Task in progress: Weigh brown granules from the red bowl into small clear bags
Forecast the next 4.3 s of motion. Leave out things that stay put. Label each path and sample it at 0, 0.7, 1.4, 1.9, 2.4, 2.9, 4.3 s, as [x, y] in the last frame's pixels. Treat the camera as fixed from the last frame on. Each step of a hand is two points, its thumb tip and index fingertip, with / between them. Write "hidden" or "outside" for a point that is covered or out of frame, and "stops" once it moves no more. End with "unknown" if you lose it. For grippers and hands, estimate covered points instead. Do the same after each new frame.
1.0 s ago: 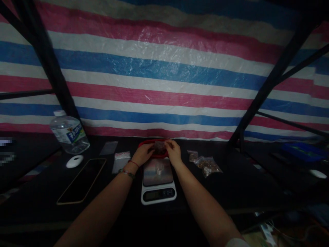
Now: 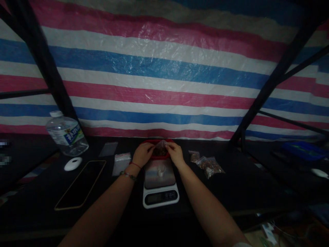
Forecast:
small clear zip bag: [161, 146] [164, 143] [131, 159] [131, 161] [136, 171] [137, 169] [123, 165]
left hand: [154, 148]/[156, 148] [154, 147]/[154, 143] [126, 145]/[128, 147] [127, 154]/[130, 150] [128, 159]/[134, 151] [133, 164]/[135, 156] [134, 158]/[134, 146]
right hand: [166, 146]/[164, 145] [165, 146]/[165, 145] [171, 142]/[170, 142] stops

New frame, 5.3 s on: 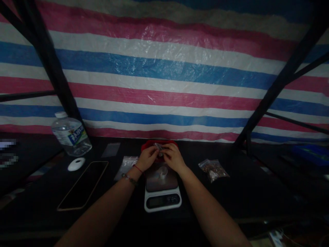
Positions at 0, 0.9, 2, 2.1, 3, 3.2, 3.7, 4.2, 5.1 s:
small clear zip bag: [160, 150] [161, 151] [162, 144] [161, 145] [158, 144] [159, 145] [153, 144] [152, 144] [162, 146]
left hand: [159, 151]/[160, 153] [160, 154]/[161, 157] [150, 145]/[151, 146] [149, 146]/[150, 146] [153, 147]/[155, 145] [152, 146]/[153, 145] [146, 147]/[151, 141] [146, 147]/[150, 142] [155, 147]/[154, 142]
right hand: [164, 154]/[159, 153] [166, 153]/[165, 155] [169, 147]/[169, 143] [169, 147]/[169, 143] [166, 147]/[165, 141] [164, 148]/[165, 139] [157, 140]/[155, 139] [159, 140]/[157, 139] [167, 148]/[167, 145]

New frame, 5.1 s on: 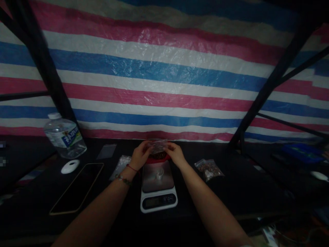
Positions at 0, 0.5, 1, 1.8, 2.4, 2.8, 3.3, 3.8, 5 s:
small clear zip bag: [158, 146] [131, 157] [131, 170] [126, 176] [128, 178] stops
small clear zip bag: [211, 170] [211, 170] [211, 170] [211, 170] [204, 168] [204, 166] [184, 151] [159, 149] [156, 151]
left hand: [152, 148]/[151, 143] [129, 144]/[133, 146] [128, 163]/[135, 156] [137, 163]/[135, 164] [136, 170]/[135, 160] [136, 170]/[136, 161] [134, 162]/[132, 149] [154, 148]/[155, 146] [157, 154]/[157, 157]
right hand: [163, 149]/[163, 146] [174, 145]/[172, 145] [176, 146]/[173, 144] [176, 145]/[173, 144] [203, 165]/[204, 158] [200, 168]/[198, 166] [186, 145]/[182, 145] [163, 146]/[163, 143] [159, 154]/[156, 155]

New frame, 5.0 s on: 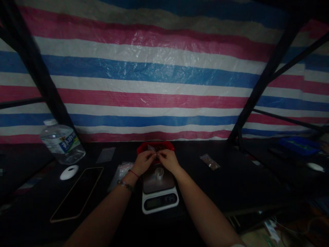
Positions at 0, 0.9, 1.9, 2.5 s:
small clear zip bag: [155, 152] [158, 153] [151, 143] [156, 141]
left hand: [156, 155]/[157, 158] [151, 153]/[153, 155] [141, 151]/[144, 144] [142, 150]/[144, 143]
right hand: [158, 154]/[155, 155] [163, 152]/[161, 143] [157, 139]/[153, 137] [161, 139]/[158, 138]

